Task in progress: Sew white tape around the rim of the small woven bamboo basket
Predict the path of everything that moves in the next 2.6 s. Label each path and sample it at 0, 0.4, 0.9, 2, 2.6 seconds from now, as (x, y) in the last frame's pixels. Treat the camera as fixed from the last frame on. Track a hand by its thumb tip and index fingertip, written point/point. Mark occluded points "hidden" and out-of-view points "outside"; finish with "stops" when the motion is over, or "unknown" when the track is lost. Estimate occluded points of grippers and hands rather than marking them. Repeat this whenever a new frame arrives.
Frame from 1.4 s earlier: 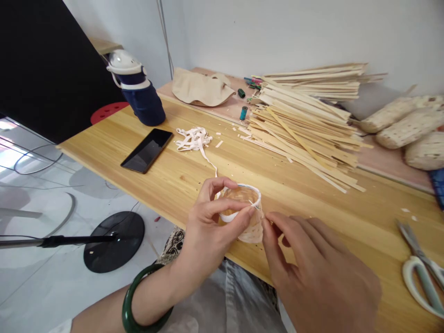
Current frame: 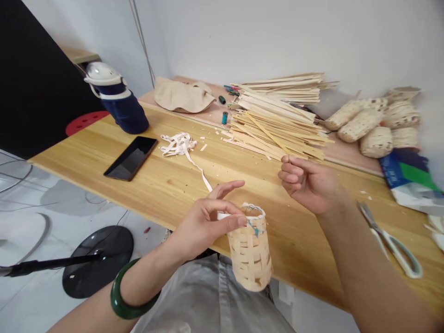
small woven bamboo basket: (250, 250) (243, 261) (233, 238) (226, 225) (226, 228)
sewing needle with teal thread: (283, 160) (268, 182) (245, 214) (237, 208) (245, 207)
left hand: (251, 218)/(251, 226) (244, 223)/(244, 230) (236, 206)/(237, 212) (232, 203)/(235, 208) (234, 206)/(237, 211)
right hand: (283, 157)/(289, 162) (296, 160)/(308, 169) (248, 215)/(249, 218) (236, 213)/(236, 215) (243, 215)/(250, 218)

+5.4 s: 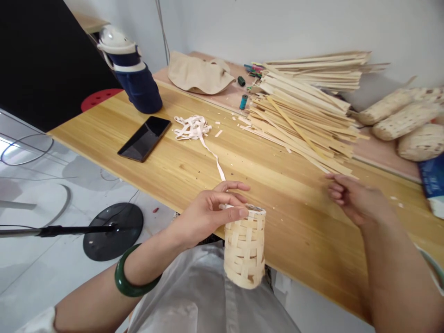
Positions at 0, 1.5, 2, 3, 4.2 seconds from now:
small woven bamboo basket: (244, 247) (243, 238) (244, 237) (244, 240) (244, 248)
left hand: (251, 213)/(251, 220) (244, 197)/(250, 204) (227, 198)/(244, 199) (230, 201)/(253, 195) (258, 216)/(255, 224)

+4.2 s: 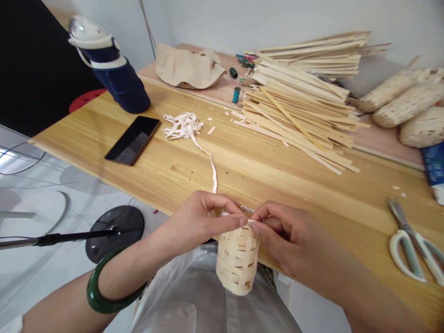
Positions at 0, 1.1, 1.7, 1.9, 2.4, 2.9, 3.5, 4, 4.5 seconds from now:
small woven bamboo basket: (238, 254) (214, 309) (221, 328) (220, 327) (223, 324) (224, 324) (226, 327) (228, 322) (217, 321)
white fabric tape: (193, 138) (183, 151) (185, 159) (185, 159) (186, 159) (187, 158) (186, 159) (188, 157) (189, 156)
sewing needle with teal thread: hidden hidden hidden (237, 279) (240, 279) (241, 277) (238, 283) (240, 274) (259, 215)
left hand: (253, 219)/(250, 228) (228, 280)/(222, 281) (234, 295)/(232, 292) (234, 292)/(234, 291) (236, 293)/(236, 292) (236, 292)/(237, 290) (235, 294)/(240, 294) (234, 288)/(241, 288) (222, 271)/(224, 272)
right hand: (248, 222)/(255, 237) (356, 191)/(348, 191) (258, 252)/(255, 263) (246, 272)/(241, 281) (246, 272)/(242, 287) (248, 266)/(242, 283) (242, 282)/(240, 293) (242, 270)/(246, 281) (270, 221)/(260, 216)

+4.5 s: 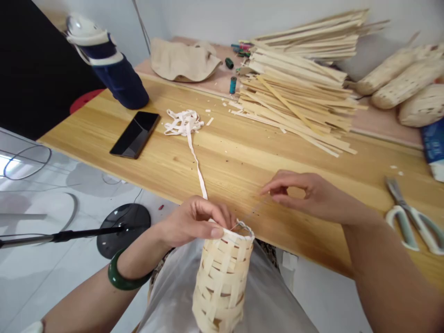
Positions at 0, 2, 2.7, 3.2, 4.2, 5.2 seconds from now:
small woven bamboo basket: (223, 277) (227, 189) (226, 194) (224, 192) (221, 171) (239, 171)
white fabric tape: (189, 139) (177, 120) (176, 123) (177, 124) (179, 122) (184, 123)
sewing needle with teal thread: (259, 195) hidden (235, 168) (236, 170) hidden (249, 183)
left hand: (225, 238)/(227, 240) (228, 164)/(222, 171) (229, 169)/(225, 176) (227, 172)/(225, 178) (233, 179)/(235, 181) (243, 188)/(251, 193)
right hand: (269, 199)/(260, 197) (300, 193)/(292, 175) (243, 176)/(237, 174) (247, 179)/(238, 173) (251, 184)/(249, 188) (252, 181)/(249, 188)

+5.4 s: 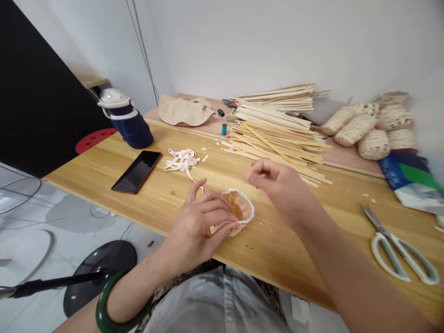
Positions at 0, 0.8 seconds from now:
left hand: (234, 221)/(237, 227) (220, 186)/(216, 195)
right hand: (243, 176)/(249, 181) (294, 158)/(292, 164)

